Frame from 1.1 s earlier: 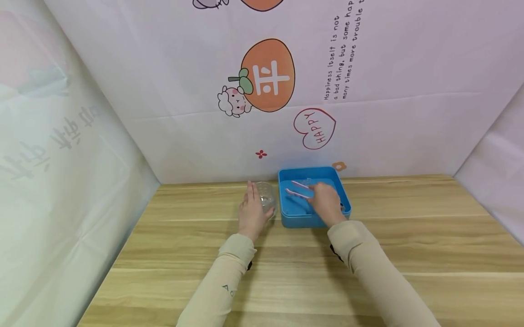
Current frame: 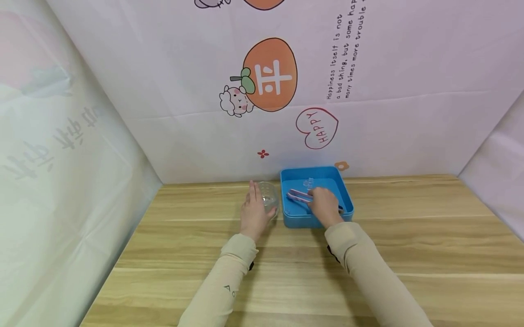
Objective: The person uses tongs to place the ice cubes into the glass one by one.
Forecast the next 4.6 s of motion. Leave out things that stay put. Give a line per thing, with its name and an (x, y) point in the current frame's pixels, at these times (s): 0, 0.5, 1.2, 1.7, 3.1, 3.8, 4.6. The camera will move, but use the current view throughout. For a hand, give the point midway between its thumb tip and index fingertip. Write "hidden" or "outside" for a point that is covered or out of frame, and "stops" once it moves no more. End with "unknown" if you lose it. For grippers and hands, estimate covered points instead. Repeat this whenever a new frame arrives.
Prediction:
pink tongs: (305, 198) (306, 197) (318, 187) (312, 180) (288, 193) (308, 181) (320, 191)
clear ice cube: (291, 193) (293, 194) (302, 181) (294, 172) hidden hidden hidden
right hand: (313, 198) (314, 197) (326, 189) (320, 183) (296, 196) (317, 183) (329, 194)

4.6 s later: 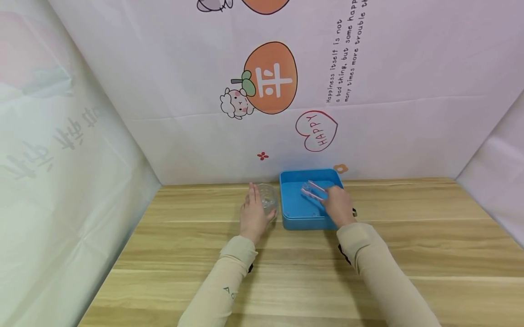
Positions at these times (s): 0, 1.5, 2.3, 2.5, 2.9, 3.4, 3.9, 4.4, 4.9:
pink tongs: (319, 193) (319, 196) (319, 182) (309, 182) (289, 189) (286, 195) (285, 195) (286, 195) (292, 183)
clear ice cube: (305, 189) (305, 190) (302, 174) (291, 175) (271, 185) (267, 192) hidden hidden hidden
right hand: (328, 196) (327, 197) (328, 185) (317, 185) (299, 193) (294, 198) (294, 199) (294, 198) (300, 186)

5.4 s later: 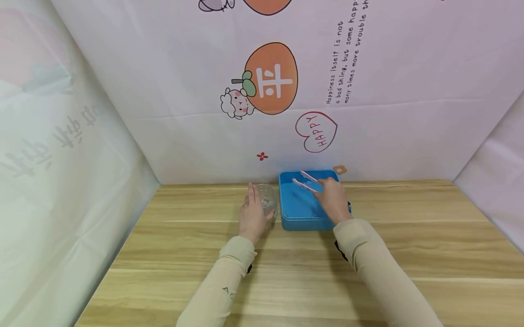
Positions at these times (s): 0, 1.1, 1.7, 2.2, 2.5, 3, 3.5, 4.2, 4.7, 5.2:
pink tongs: (312, 185) (313, 195) (307, 197) (305, 197) (307, 197) (316, 191) (317, 187) (291, 193) stops
clear ice cube: hidden (299, 189) (293, 190) (291, 191) (293, 192) (301, 185) (299, 178) (272, 188) stops
right hand: (320, 187) (321, 196) (315, 197) (313, 198) (314, 198) (324, 194) (326, 190) (301, 196) stops

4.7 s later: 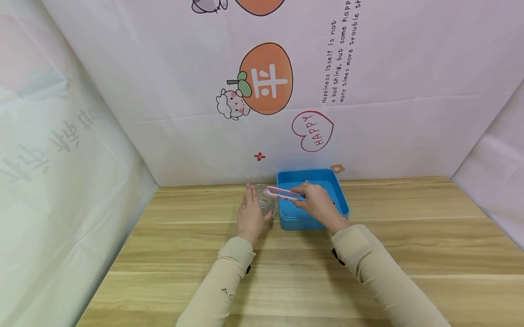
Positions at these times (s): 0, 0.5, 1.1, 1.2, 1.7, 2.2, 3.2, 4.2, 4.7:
pink tongs: (286, 194) (286, 195) (291, 189) (294, 186) (313, 180) (318, 189) (307, 193) (298, 195) (300, 195)
clear ice cube: (307, 183) (307, 183) (307, 183) (307, 183) (307, 183) (307, 183) (295, 187) (283, 193) (285, 192)
right hand: (297, 197) (296, 198) (300, 192) (303, 190) (321, 182) (325, 189) (316, 193) (305, 195) (307, 195)

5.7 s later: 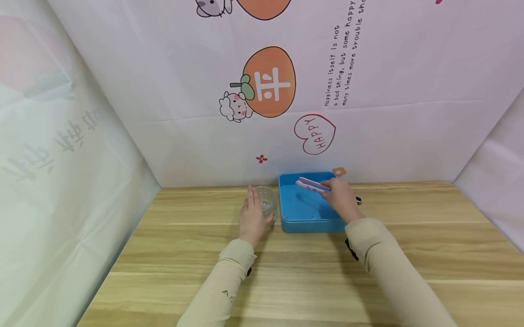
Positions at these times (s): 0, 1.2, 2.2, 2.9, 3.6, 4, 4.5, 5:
pink tongs: (316, 186) (287, 196) (286, 199) (288, 197) (334, 177) (369, 182) (384, 205) hidden
clear ice cube: (299, 182) (268, 193) (267, 196) hidden hidden hidden hidden hidden
right hand: (325, 188) (297, 199) (296, 202) (298, 200) (346, 182) (378, 188) (392, 217) unknown

